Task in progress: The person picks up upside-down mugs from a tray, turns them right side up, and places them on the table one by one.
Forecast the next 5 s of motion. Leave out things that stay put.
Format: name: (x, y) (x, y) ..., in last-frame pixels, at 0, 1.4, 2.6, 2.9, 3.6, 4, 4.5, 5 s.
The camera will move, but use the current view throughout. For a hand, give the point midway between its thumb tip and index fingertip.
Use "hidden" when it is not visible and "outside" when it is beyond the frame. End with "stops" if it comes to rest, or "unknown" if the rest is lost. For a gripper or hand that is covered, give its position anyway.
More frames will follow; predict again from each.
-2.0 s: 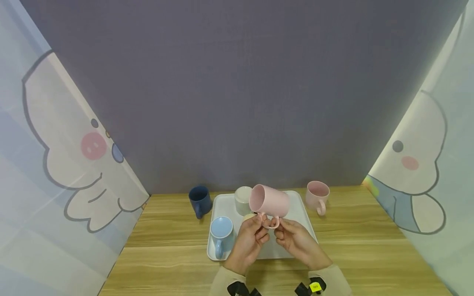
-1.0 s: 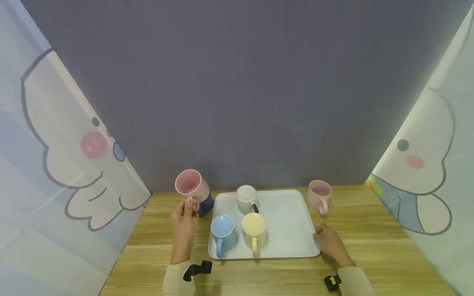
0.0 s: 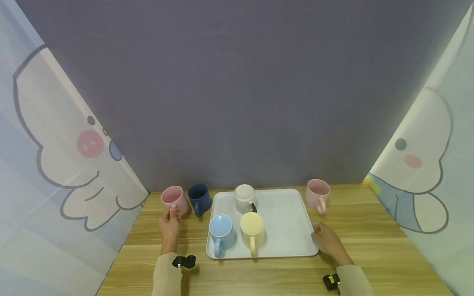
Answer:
light blue mug: (221, 232) (221, 232) (221, 232) (222, 230) (221, 229) (222, 225) (221, 216) (222, 210)
left hand: (172, 211) (173, 220) (221, 251) (221, 248) (216, 245) (214, 241) (214, 231) (213, 224)

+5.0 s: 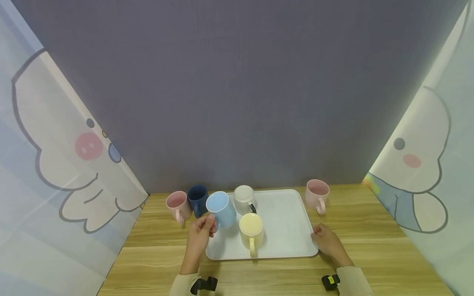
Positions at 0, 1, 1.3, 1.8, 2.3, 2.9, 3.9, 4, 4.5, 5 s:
light blue mug: (221, 210) (224, 203) (223, 204) (226, 202) (231, 201) (242, 201) (254, 204) (254, 204) (256, 203) (269, 204)
left hand: (212, 225) (211, 221) (209, 221) (214, 220) (219, 219) (231, 218) (242, 222) (243, 223) (251, 225) (236, 226)
right hand: (316, 238) (316, 238) (316, 238) (316, 238) (313, 235) (270, 221) (263, 223) (263, 224) (268, 224) (277, 228)

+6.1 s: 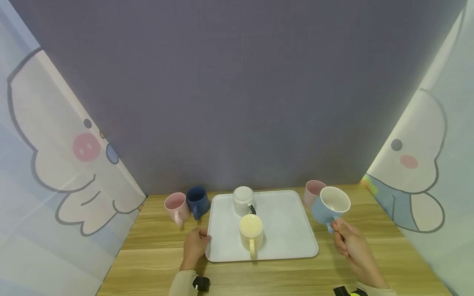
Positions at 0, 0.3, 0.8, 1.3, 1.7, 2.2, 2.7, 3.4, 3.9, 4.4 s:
light blue mug: (330, 206) (342, 206) (339, 207) stops
right hand: (340, 231) (348, 226) (344, 223) (342, 225) (341, 225) (343, 225) (328, 223) (266, 246) (247, 258) (262, 250)

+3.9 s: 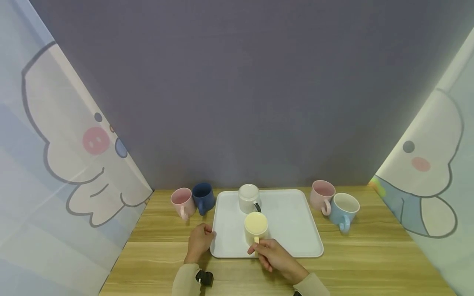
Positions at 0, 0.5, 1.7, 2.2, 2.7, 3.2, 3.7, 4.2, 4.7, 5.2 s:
yellow mug: (256, 228) (260, 227) (263, 225) (263, 213) (264, 209) (265, 209) (266, 208) stops
right hand: (251, 256) (267, 248) (275, 239) (275, 227) (276, 223) (278, 222) (282, 220) (285, 220) stops

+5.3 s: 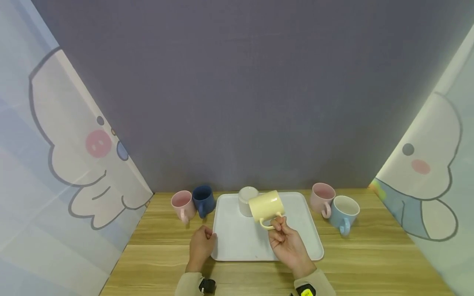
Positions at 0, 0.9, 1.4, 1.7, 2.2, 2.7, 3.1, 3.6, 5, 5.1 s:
yellow mug: (266, 207) (261, 210) (258, 212) (257, 212) (256, 214) (241, 217) (214, 212) (183, 210) (171, 226) (171, 226)
left hand: (211, 240) (254, 235) (252, 233) (249, 233) (247, 231) (236, 235) (208, 231) (176, 229) (169, 241) (167, 241)
right hand: (286, 222) (278, 226) (273, 231) (271, 233) (264, 238) (291, 237) (316, 235) (321, 237) stops

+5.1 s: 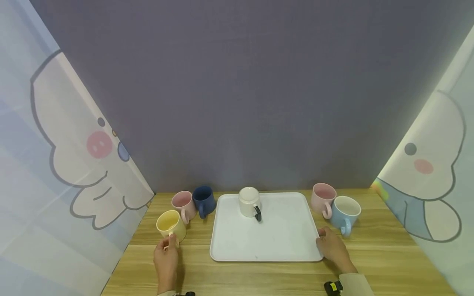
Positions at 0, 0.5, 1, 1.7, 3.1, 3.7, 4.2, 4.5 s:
left hand: (167, 241) (201, 229) (252, 222) (259, 218) (252, 216) (253, 213) (252, 212) (248, 211)

